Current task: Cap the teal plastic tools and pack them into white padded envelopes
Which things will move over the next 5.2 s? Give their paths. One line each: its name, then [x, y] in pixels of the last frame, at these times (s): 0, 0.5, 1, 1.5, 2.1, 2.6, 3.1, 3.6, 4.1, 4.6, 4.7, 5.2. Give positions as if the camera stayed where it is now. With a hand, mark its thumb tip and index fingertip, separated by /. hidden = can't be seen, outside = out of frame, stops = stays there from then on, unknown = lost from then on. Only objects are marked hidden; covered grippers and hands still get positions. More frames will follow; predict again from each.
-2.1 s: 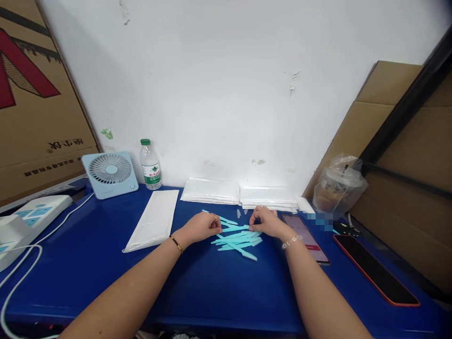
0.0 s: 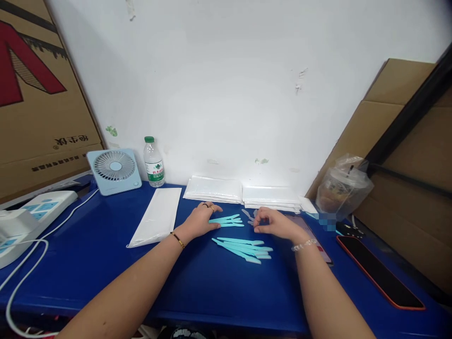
teal plastic tool: [239, 252] [239, 252] [239, 252] [239, 252] [239, 252] [239, 252] [239, 252] [239, 252] [239, 252] [230, 246] [233, 238] [231, 212]
left hand: [220, 226]/[221, 215] [231, 227]/[228, 231] [224, 228]/[226, 216] [233, 231]/[234, 225] [226, 230]/[229, 218] [224, 213]/[228, 213] [228, 220]/[228, 221] [227, 229]/[230, 218] [227, 223]/[226, 227] [230, 223]/[232, 214] [233, 225]/[235, 222] [225, 214]/[226, 224]
right hand: [255, 231]/[255, 228] [247, 227]/[248, 228] [256, 224]/[256, 221] [255, 234]/[255, 235] [254, 247]/[254, 240] [252, 232]/[254, 229] [249, 228]/[251, 228] [265, 262]/[263, 254] [254, 225]/[255, 226] [248, 256]/[248, 252] [245, 244]/[245, 243] [251, 214]/[250, 211]

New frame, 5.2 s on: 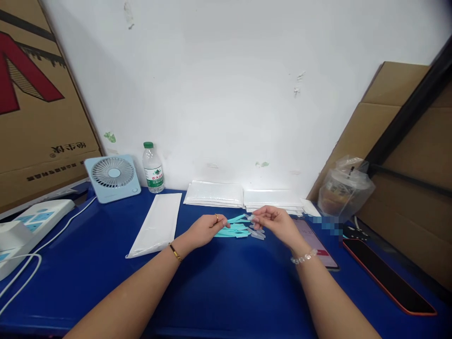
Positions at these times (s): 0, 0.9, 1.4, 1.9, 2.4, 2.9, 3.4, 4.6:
teal plastic tool: [235, 218] [235, 221] [236, 250] stops
left hand: [228, 220]/[229, 231] [233, 233]/[232, 237] [226, 235]/[227, 232] [225, 223]/[224, 226] [224, 220]/[223, 225] [228, 225]/[226, 230] [227, 236]/[227, 236] [226, 239]/[226, 240]
right hand: [254, 219]/[253, 216] [248, 223]/[248, 228] [254, 233]/[254, 233] [256, 215]/[253, 214] [256, 212]/[255, 213] [246, 221]/[246, 226] [262, 242]/[259, 241] [250, 242]/[248, 242]

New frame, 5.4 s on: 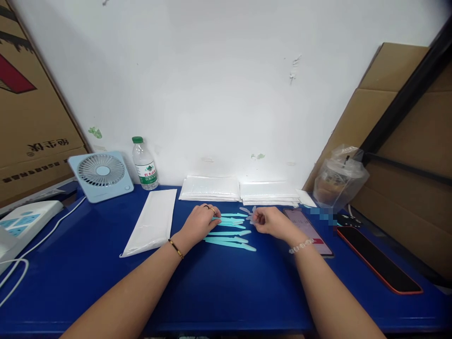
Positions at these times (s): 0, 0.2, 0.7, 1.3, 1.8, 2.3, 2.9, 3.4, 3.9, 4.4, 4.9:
left hand: [220, 220]/[219, 219] [220, 220]/[220, 218] [220, 218]/[219, 216] [227, 231]/[225, 227] [219, 223]/[218, 222] [218, 221]/[217, 222] [223, 227]/[222, 228] [218, 224]/[216, 226] [216, 219]/[214, 221] [223, 228]/[220, 228] [216, 220]/[214, 222]
right hand: [258, 226]/[255, 223] [254, 224]/[250, 221] [254, 223]/[248, 221] [251, 234]/[246, 230] [258, 222]/[257, 224] [251, 217]/[246, 217] [248, 223]/[245, 220] [254, 217]/[253, 220] [252, 217]/[250, 220] [251, 225]/[249, 227] [256, 215]/[255, 217]

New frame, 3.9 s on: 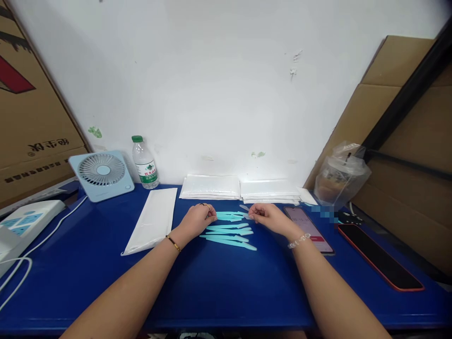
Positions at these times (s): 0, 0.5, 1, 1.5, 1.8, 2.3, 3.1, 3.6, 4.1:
left hand: [217, 217]/[215, 219] [223, 226]/[221, 226] [216, 218]/[215, 221] [215, 210]/[215, 215] [215, 210]/[214, 215] [219, 213]/[218, 218] [216, 218]/[215, 220] [215, 210]/[213, 214] [219, 213]/[217, 217]
right hand: [252, 215]/[251, 218] [251, 223]/[249, 225] [257, 213]/[255, 215] [254, 210]/[252, 207] [251, 204]/[251, 206] [243, 212]/[241, 213] [256, 215]/[246, 211] [249, 203]/[248, 208] [241, 211]/[239, 215]

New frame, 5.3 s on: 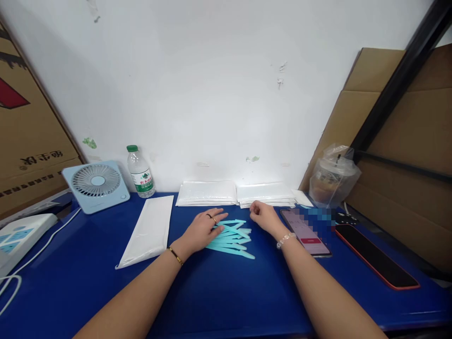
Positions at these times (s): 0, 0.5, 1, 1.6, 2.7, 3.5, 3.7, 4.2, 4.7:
white padded envelope: [148, 231] [148, 231] [148, 231] [148, 231] [148, 231] [148, 231] [148, 231] [176, 253] [208, 275]
bunch of teal plastic tools: [231, 238] [231, 238] [231, 238] [231, 238] [244, 273] hidden hidden hidden hidden
right hand: [254, 214]/[251, 213] [252, 219]/[253, 221] [250, 220]/[249, 222] [245, 222]/[244, 222] [250, 254]/[244, 246] [260, 323]/[247, 318] [284, 256]/[283, 269] [247, 299]/[238, 258] [237, 338]/[222, 311]

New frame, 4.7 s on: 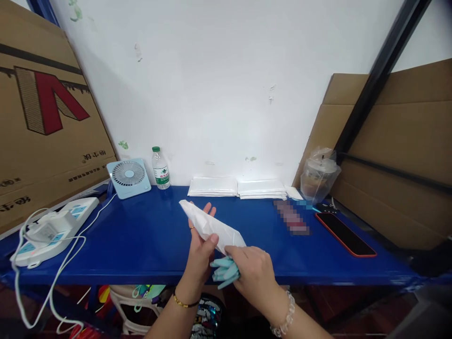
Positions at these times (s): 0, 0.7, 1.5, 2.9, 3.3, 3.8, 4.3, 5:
white padded envelope: [214, 231] [251, 282] [249, 290] [237, 216] [215, 175] stops
white padded envelope: [261, 186] [261, 186] [261, 186] [261, 186] [261, 186] [262, 186] [274, 162] [205, 190]
bunch of teal plastic tools: [227, 271] [259, 216] [245, 238] hidden hidden hidden hidden hidden
left hand: [216, 232]/[195, 206] [249, 265]/[272, 273] [233, 256]/[267, 255] [204, 206]/[230, 217] [200, 182]/[194, 178] [212, 192]/[202, 178] [220, 185]/[206, 171] [197, 179]/[197, 176]
right hand: [232, 265]/[223, 252] [248, 205]/[246, 214] [248, 220]/[237, 217] [266, 198]/[265, 201] [235, 177]/[237, 182] [275, 181]/[281, 177] [290, 156]/[289, 152] [243, 198]/[239, 197]

